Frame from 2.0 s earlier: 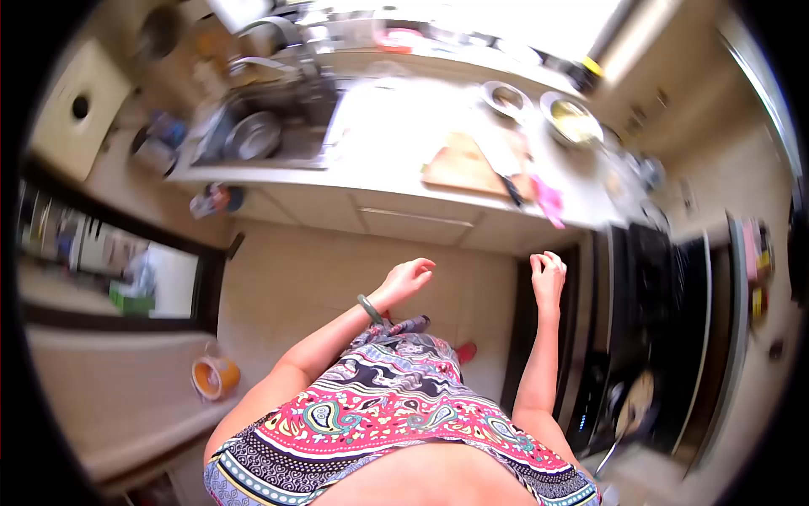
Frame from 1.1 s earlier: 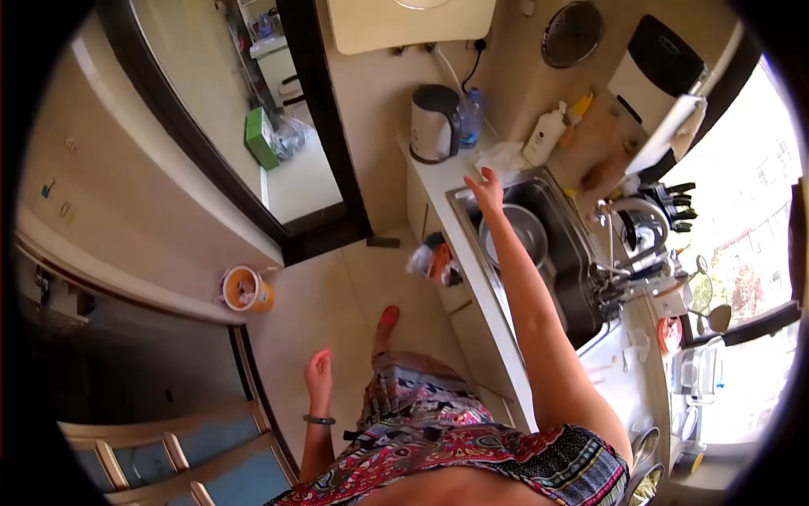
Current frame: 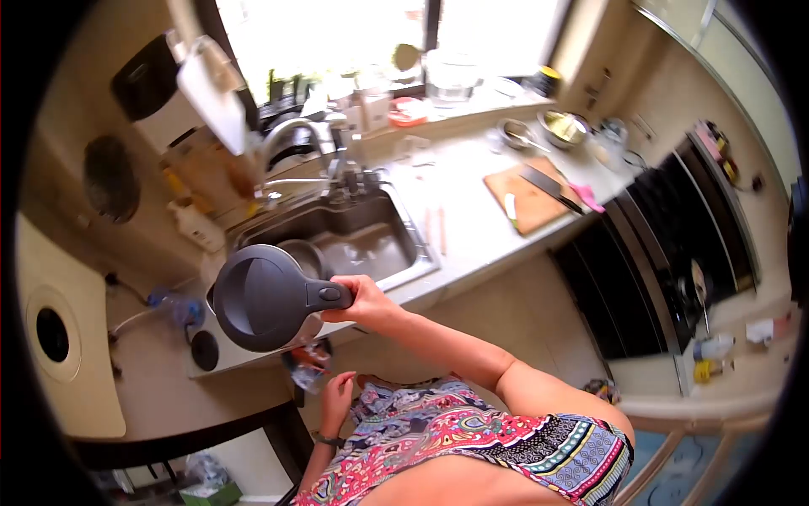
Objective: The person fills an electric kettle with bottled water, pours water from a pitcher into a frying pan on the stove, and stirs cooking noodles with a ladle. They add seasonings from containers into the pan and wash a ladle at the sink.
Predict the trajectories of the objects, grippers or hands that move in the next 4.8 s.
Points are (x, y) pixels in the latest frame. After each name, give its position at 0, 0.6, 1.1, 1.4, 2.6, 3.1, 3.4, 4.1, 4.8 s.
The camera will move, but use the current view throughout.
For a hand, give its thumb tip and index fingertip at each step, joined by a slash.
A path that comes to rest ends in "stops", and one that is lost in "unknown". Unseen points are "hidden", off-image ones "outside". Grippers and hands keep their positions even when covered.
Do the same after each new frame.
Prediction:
white electric kettle with grey lid: (272, 299) (673, 272) (718, 295) (717, 300) (716, 301) (719, 299) (717, 297) (678, 207) (579, 161)
left hand: (350, 380)/(352, 375) (561, 289)/(561, 288) (629, 223)/(630, 224) (647, 217)/(648, 218) (661, 223)/(661, 224) (657, 225)/(656, 226) (642, 218)/(641, 218) (581, 195)/(579, 193) (555, 194)/(562, 188)
right hand: (324, 320)/(327, 308) (690, 285)/(690, 284) (732, 286)/(731, 294) (731, 287)/(731, 295) (728, 286)/(729, 294) (731, 287)/(733, 294) (731, 294)/(730, 302) (699, 215)/(700, 213) (604, 158)/(605, 158)

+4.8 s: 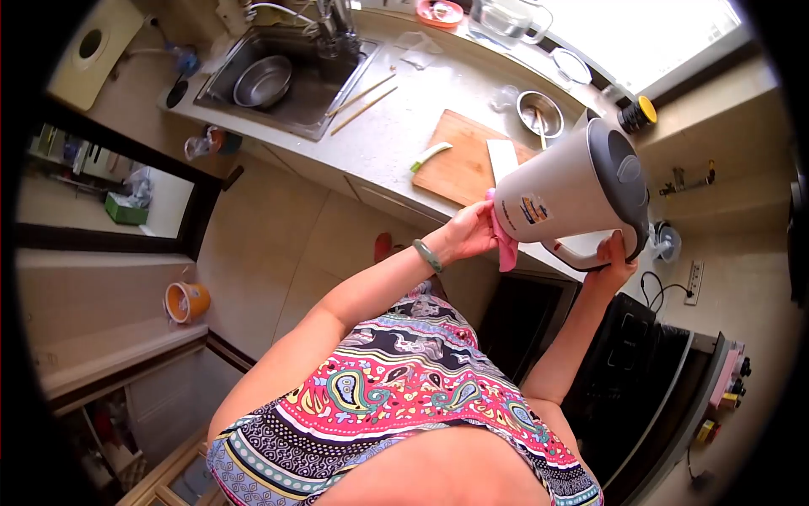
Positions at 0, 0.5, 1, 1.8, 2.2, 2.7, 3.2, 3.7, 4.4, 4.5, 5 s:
white electric kettle with grey lid: (571, 192) (479, 148) (430, 125) (475, 124) (371, 106) (260, 93) (228, 88) (208, 90) stops
pink cleaning cloth: (503, 235) (396, 176) (412, 194) (384, 151) stops
left hand: (494, 201)/(515, 205) (392, 159)/(403, 160) (387, 178)/(407, 170) (406, 181)/(403, 176) (281, 201)/(288, 195) (189, 219)/(195, 213) (186, 231)/(191, 228) (182, 232)/(185, 229) (181, 205)/(185, 202) (180, 202)/(184, 199) (181, 182)/(185, 179)
right hand: (616, 232)/(617, 233) (515, 173)/(519, 176) (476, 145)/(481, 138) (511, 141)/(517, 142) (400, 109)/(406, 110) (265, 86)/(271, 89) (228, 82)/(234, 83) (208, 82)/(212, 82) (204, 85)/(208, 82) (205, 86)/(209, 83) (205, 91)/(212, 84)

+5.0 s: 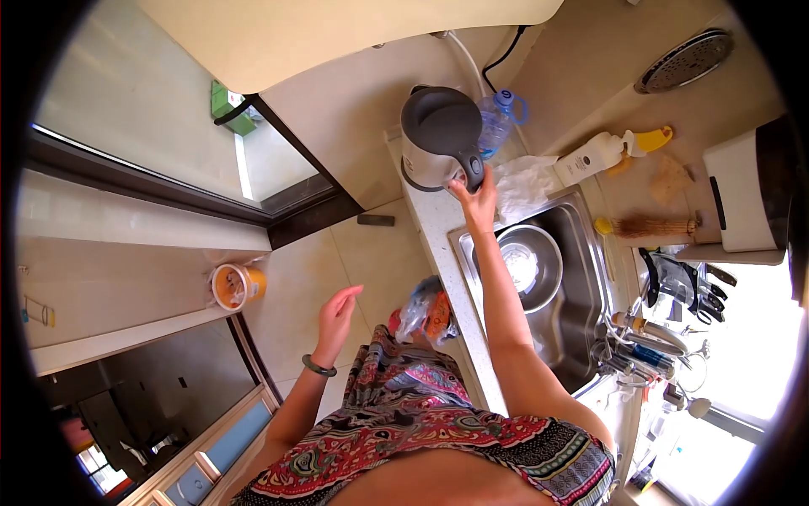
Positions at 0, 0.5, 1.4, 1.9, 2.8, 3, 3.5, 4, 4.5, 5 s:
white electric kettle with grey lid: (440, 137) (436, 137) (437, 135) (463, 79) stops
clear blue plastic water bottle: (496, 123) (496, 123) (496, 123) (503, 119) (538, 429) (530, 471) (519, 485) (512, 398) (381, 291) (339, 218)
small blue bottle cap: (504, 97) (504, 97) (519, 104) (527, 108) (577, 461) (557, 499) outside (573, 476) (535, 420) (514, 386)
left hand: (354, 297)/(360, 288) (479, 182)/(464, 171) (477, 187)/(465, 180) (432, 260)/(435, 254) (514, 364)/(529, 361) (528, 412)/(529, 411) (521, 446)/(510, 455) (486, 375)/(498, 387) (332, 310)/(364, 281) (302, 244)/(298, 210)
right hand: (457, 176)/(473, 168) (443, 136)/(430, 109) (548, 138)/(551, 129) (516, 109)/(527, 101) (584, 460)/(575, 470) (561, 498)/(551, 502) outside (568, 475)/(568, 477) (530, 424)/(543, 419) (506, 391)/(516, 380)

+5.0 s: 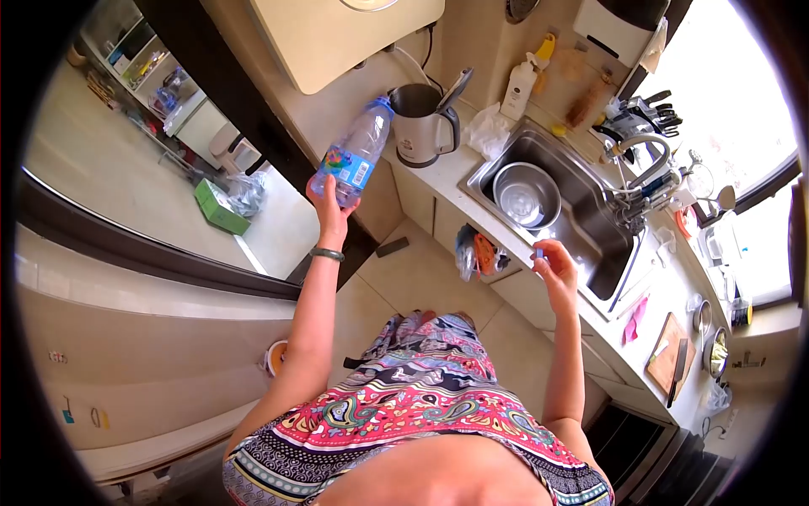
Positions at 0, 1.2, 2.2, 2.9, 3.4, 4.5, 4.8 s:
white electric kettle with grey lid: (420, 124) (420, 124) (420, 124) (420, 159) stops
clear blue plastic water bottle: (353, 154) (363, 151) (374, 143) (382, 139) (385, 137) (392, 131) (395, 130)
small blue bottle cap: (538, 254) (497, 204) hidden hidden hidden (476, 180) (477, 181)
left hand: (328, 177)/(322, 176) (356, 146)/(315, 132) (371, 138)/(332, 121) (379, 131)/(345, 109) (384, 126)/(352, 103) (392, 122)/(361, 98) (394, 121)/(365, 94)
right hand: (534, 261)/(536, 247) (492, 187)/(484, 189) (437, 148)/(441, 152) (442, 164)/(448, 153) (465, 161)/(464, 162) (472, 166)/(465, 170) (474, 168)/(465, 171)

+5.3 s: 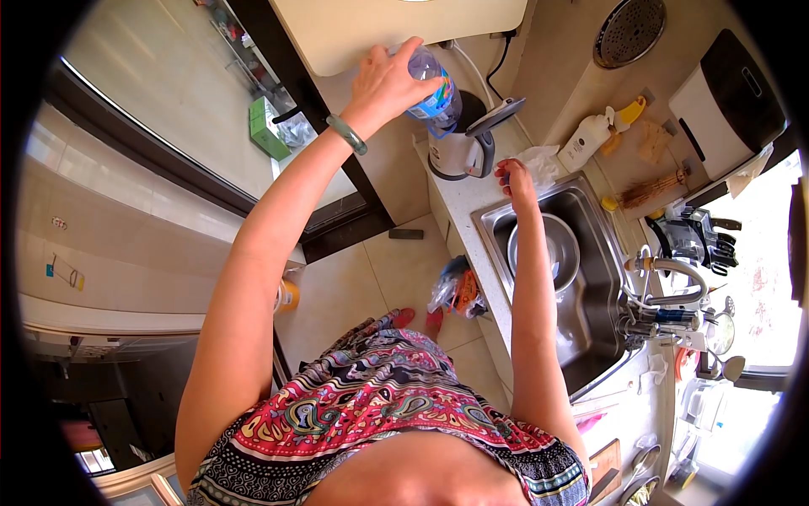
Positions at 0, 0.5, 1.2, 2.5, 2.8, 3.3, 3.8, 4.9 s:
clear blue plastic water bottle: (432, 91) (434, 85) (391, 116) (433, 238) (498, 304) (494, 431) (393, 498) outside
small blue bottle cap: (504, 181) (504, 181) hidden (498, 232) (545, 344) (443, 455) (374, 501) hidden
left hand: (438, 83)/(415, 40) (439, 81)/(418, 40) (360, 125)/(338, 109) (382, 211)/(404, 228) (480, 252)/(485, 270) (515, 415)/(541, 422) (514, 443)/(516, 448) (492, 463)/(495, 458)
right hand: (506, 166)/(496, 164) (508, 166)/(498, 166) (507, 144)/(504, 137) (491, 242)/(494, 219) (537, 338)/(541, 345) (456, 462)/(446, 448) (381, 498)/(374, 502) outside

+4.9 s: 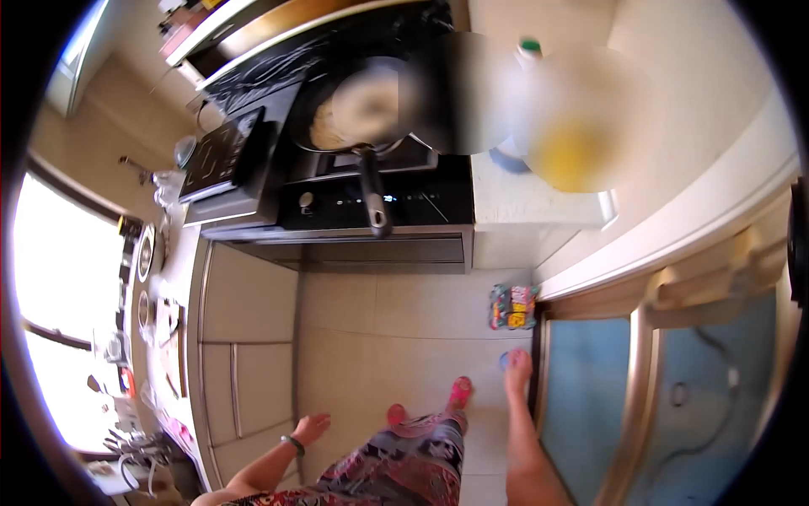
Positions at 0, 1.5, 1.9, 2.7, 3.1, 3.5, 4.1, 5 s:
long metal ladle: hidden (345, 89) (355, 89) (402, 113) (372, 88) (402, 82) (358, 113) (371, 103)
pale noodles: (339, 120) (379, 122) (385, 133) (370, 119) (379, 124) (392, 128) (372, 125) (380, 131)
left hand: (330, 422)/(328, 415) (325, 203)/(314, 196) (288, 223)/(284, 216) (292, 239)/(291, 234) (284, 238)/(284, 234) (280, 250)/(280, 247) (278, 254)/(278, 249) (272, 271)/(272, 269)
right hand: (512, 353)/(517, 350) (375, 103)/(389, 102) (382, 95)/(394, 91) (444, 119)/(460, 115) (409, 96)/(425, 96) (424, 89)/(435, 106) (389, 119)/(390, 140) (397, 105)/(400, 124)

